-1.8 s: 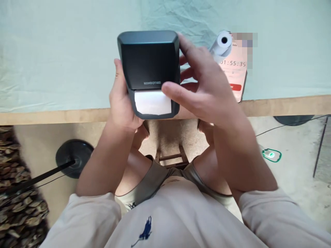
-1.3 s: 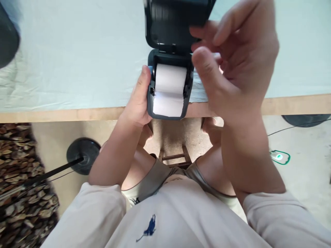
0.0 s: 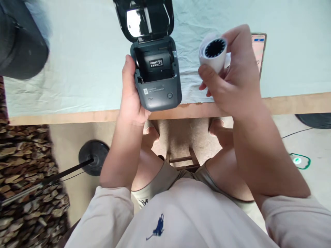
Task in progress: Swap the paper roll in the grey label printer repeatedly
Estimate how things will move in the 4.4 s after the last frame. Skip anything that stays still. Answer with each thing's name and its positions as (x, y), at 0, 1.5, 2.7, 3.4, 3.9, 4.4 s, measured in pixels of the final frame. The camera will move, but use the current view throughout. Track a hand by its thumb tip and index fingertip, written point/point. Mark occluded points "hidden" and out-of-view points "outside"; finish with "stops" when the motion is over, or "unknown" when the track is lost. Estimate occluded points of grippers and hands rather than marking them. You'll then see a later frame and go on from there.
grey label printer: (157, 72) (170, 74) (182, 79) (170, 77) (168, 74) (182, 85)
thin white paper roll with toothed black core: (213, 56) (198, 76) stops
left hand: (129, 54)/(162, 48) (145, 56)/(177, 55) (180, 90)/(178, 65) (159, 74)/(170, 63) (142, 65)/(166, 64) (161, 67)/(181, 70)

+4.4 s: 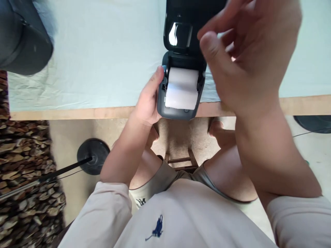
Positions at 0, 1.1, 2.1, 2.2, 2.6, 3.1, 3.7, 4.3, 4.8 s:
grey label printer: (182, 83) (156, 68) (155, 68) (154, 68) (149, 65) (155, 67) (176, 83) (170, 72) (172, 75)
thin white paper roll with toothed black core: (197, 74) (197, 74) (197, 74) (186, 79) (193, 59) (196, 48) (182, 67) hidden hidden
thick white paper roll with small core: (183, 80) (230, 35) (223, 51) stops
left hand: (162, 64)/(181, 68) (129, 54)/(153, 49) (127, 53)/(154, 46) (126, 53)/(152, 46) (119, 50)/(146, 42) (128, 50)/(156, 44) (166, 66)/(175, 65) (166, 77)/(168, 66) unknown

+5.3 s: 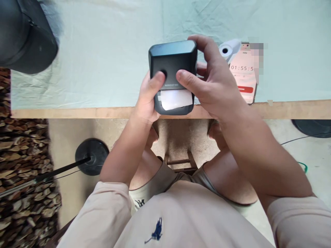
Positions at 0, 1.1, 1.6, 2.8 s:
grey label printer: (173, 76) (182, 79) (185, 87) (161, 79)
thin white paper roll with toothed black core: hidden (182, 81) (187, 82) (203, 69)
left hand: (158, 66)/(171, 57) (158, 63)/(179, 65) (175, 74)/(184, 71) (153, 69)/(156, 67)
right hand: (181, 74)/(189, 41) (198, 72)/(201, 54) (200, 79)/(193, 78) (195, 83)/(195, 62)

